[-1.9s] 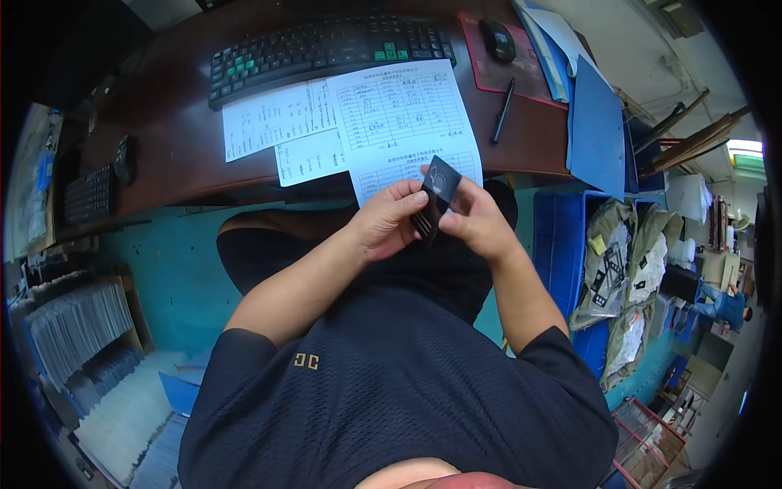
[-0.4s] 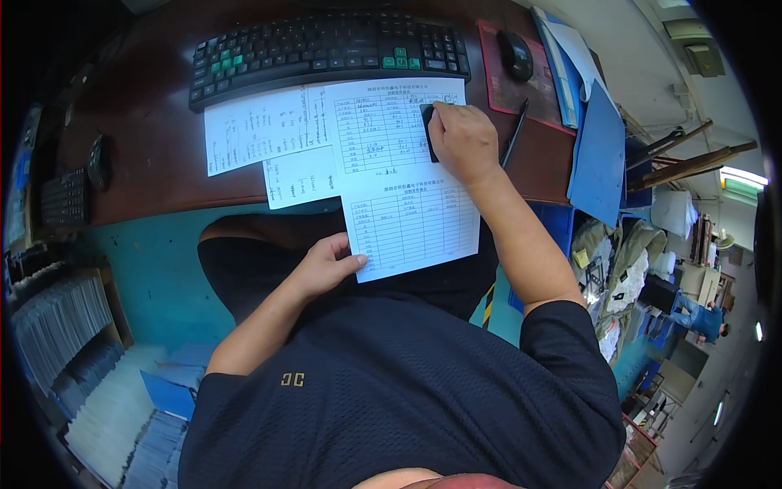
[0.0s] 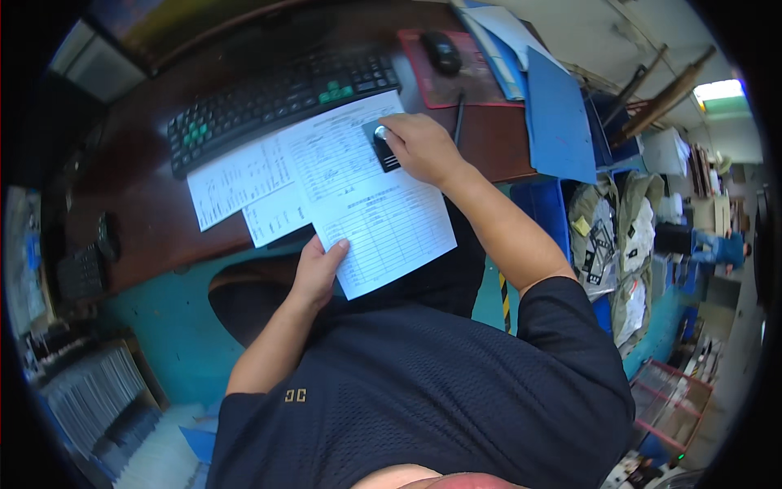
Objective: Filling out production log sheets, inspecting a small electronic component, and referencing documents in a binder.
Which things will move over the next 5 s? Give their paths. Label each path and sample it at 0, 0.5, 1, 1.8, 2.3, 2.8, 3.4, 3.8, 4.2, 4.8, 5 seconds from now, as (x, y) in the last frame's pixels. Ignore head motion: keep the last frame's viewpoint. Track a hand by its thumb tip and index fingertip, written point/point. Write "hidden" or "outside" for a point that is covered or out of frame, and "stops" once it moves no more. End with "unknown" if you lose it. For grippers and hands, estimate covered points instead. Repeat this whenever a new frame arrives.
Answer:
small black component panel: (384, 145) (438, 144) (587, 131) (590, 165) (583, 162) (585, 170) (584, 169) (588, 183) (539, 123) (413, 108) (412, 106)
printed inspection form: (367, 196) (382, 192) (553, 132) (562, 168) (547, 161) (553, 159) (549, 161) (549, 177) (525, 165) (386, 157) (387, 155)
black pen: (459, 119) (481, 116) hidden hidden hidden hidden hidden hidden hidden (443, 91) (442, 89)
blue binder with metal clips: (492, 51) (492, 51) (492, 51) (522, 52) (313, 132) (302, 194) (298, 170) (299, 182) (308, 190) stops
handwritten production log page: hidden hidden hidden hidden (316, 70) (223, 197) (212, 195) (226, 214) (238, 219) stops
left hand: (348, 243)/(351, 230) (350, 244)/(350, 222) (494, 127)/(498, 109) (504, 68)/(512, 64) (177, 159)/(179, 129) (243, 269)/(246, 252) (275, 276)/(266, 245) (282, 264)/(283, 243) (299, 281)/(303, 264) (315, 206)/(298, 202) (321, 207)/(300, 200)
right hand: (400, 129)/(398, 123) (475, 127)/(473, 121) (589, 139)/(587, 143) (590, 172)/(588, 169) (588, 171)/(587, 171) (583, 176)/(584, 177) (580, 176)/(579, 174) (584, 188)/(576, 182) (558, 137)/(546, 115) (427, 111)/(429, 99) (425, 109)/(426, 99)

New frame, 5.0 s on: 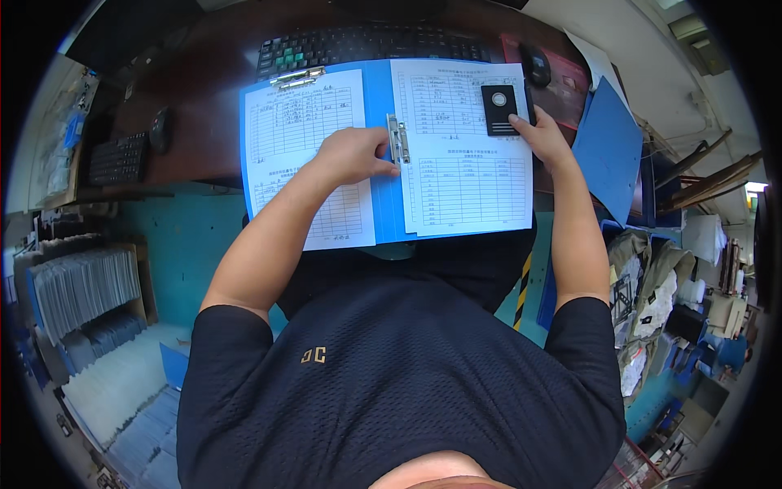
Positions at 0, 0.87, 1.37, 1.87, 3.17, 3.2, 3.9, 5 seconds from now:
small black component panel: (500, 110) (491, 111) (493, 114) (487, 121) (552, 101) stops
printed inspection form: (464, 147) (459, 149) (461, 151) (461, 151) (540, 111) stops
black pen: (529, 104) (519, 102) (519, 106) hidden (501, 139) (505, 135) (491, 145) (523, 170)
blue binder with metal clips: (385, 150) (385, 155) (388, 156) (388, 158) (489, 126) (489, 124) (490, 124) (495, 131)
handwritten production log page: (308, 156) (310, 163) (311, 160) (312, 165) (429, 127) (428, 126) (426, 128) (446, 115)
left hand: (396, 172)/(377, 160) (404, 129)/(384, 153) (405, 138)/(384, 153) (400, 166)/(380, 154) (369, 196)/(368, 186) (369, 196)/(368, 185) (367, 190)/(367, 170) (371, 80)/(368, 64)
right hand: (510, 117)/(512, 108) (500, 112)/(502, 107) (501, 116)/(504, 113) (516, 130)/(518, 135) (488, 152)/(500, 151) (490, 151)/(500, 154) (487, 155)/(499, 161) (531, 128)/(512, 138)

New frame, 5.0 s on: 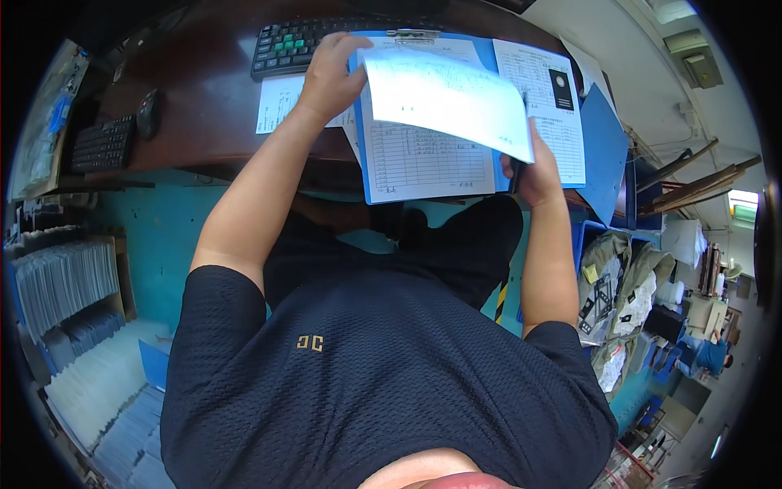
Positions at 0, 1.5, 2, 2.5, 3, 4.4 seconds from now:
black pen: (518, 159) (479, 164) (433, 152) (425, 162) (422, 165) (430, 159)
blue binder with metal clips: (491, 120) (478, 104) stops
handwritten production log page: (445, 100) (363, 39) (371, 54) (366, 54) (369, 40) (370, 52)
left hand: (371, 62)/(369, 46) (341, 71)/(342, 74) (347, 72)/(347, 75) (345, 72)/(347, 84) (339, 74)/(340, 74) (348, 72)/(349, 82)
right hand: (528, 118)/(508, 127) (454, 163)/(456, 133) (394, 145)/(395, 134) (387, 155)/(393, 150) (383, 157)/(387, 151) (392, 152)/(398, 151)

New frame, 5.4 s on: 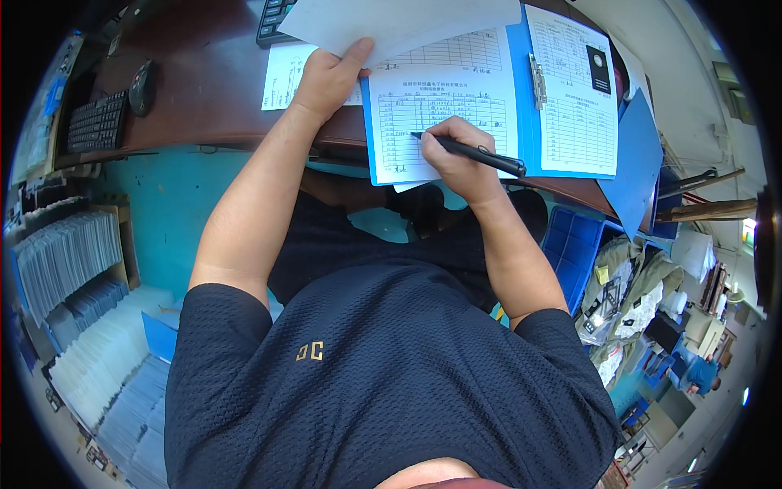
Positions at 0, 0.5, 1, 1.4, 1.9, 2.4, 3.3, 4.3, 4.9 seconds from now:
black pen: (469, 153) (497, 149) (486, 149) (483, 152) (481, 153) (500, 150) (487, 151) (498, 149) (497, 152)
right hand: (426, 137)/(431, 139) (457, 130)/(459, 121) (442, 139)/(446, 131) (439, 140)/(443, 133) (441, 141)/(442, 137) (456, 138)/(457, 135) (449, 140)/(450, 134) (457, 137)/(458, 134) (456, 138)/(459, 136)

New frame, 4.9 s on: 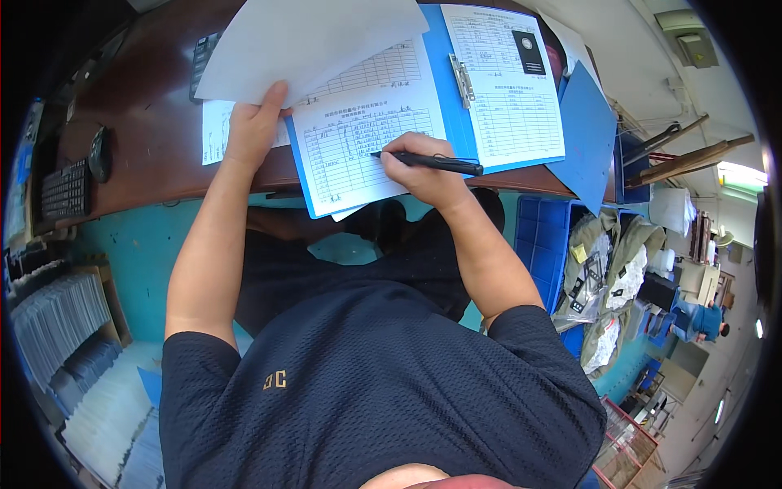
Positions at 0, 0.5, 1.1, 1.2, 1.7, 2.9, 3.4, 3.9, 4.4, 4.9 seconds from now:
black pen: (428, 161) (433, 159) (436, 159) (436, 160) (440, 158) (456, 159) (425, 167) (447, 168) (482, 198) (469, 213)
handwritten production log page: (307, 45) (309, 49) (310, 50) (311, 50) (311, 50) (310, 53) (313, 52) (310, 52) (363, 108) (363, 108)
left hand: (281, 82)/(284, 79) (284, 81)/(288, 82) (285, 79)/(290, 82) (285, 78)/(290, 82) (286, 82)/(287, 83) (286, 82)/(287, 82) (290, 82)/(291, 83) (288, 80)/(293, 85) (400, 271)/(413, 222) (367, 221)/(381, 225)
right hand: (384, 157)/(388, 154) (390, 154)/(392, 150) (395, 154)/(398, 152) (395, 154)/(398, 153) (398, 152)/(400, 149) (416, 150)/(420, 151) (382, 161)/(384, 155) (406, 161)/(406, 158) (473, 169)/(493, 167) (495, 192)/(431, 190)

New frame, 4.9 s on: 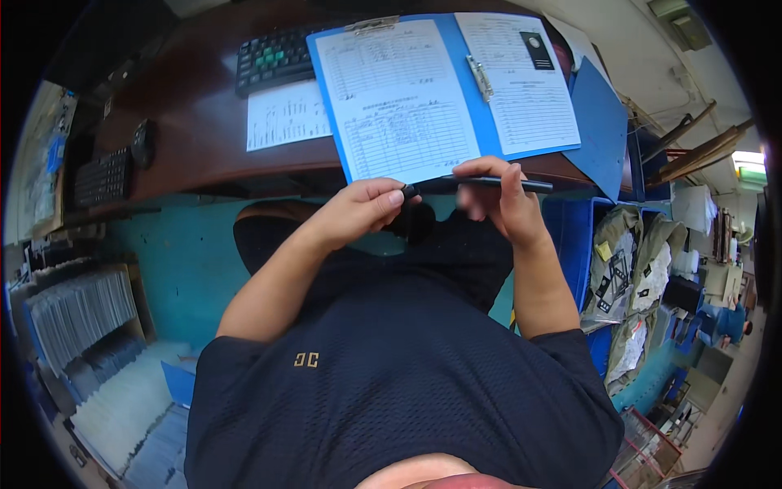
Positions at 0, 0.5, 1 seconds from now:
black pen: (495, 182) (417, 229) hidden
left hand: (405, 194)/(417, 202) (381, 241)/(390, 239) (362, 193)/(366, 194)
right hand: (515, 159)/(461, 166) (377, 225)/(364, 207) (407, 194)/(412, 180)

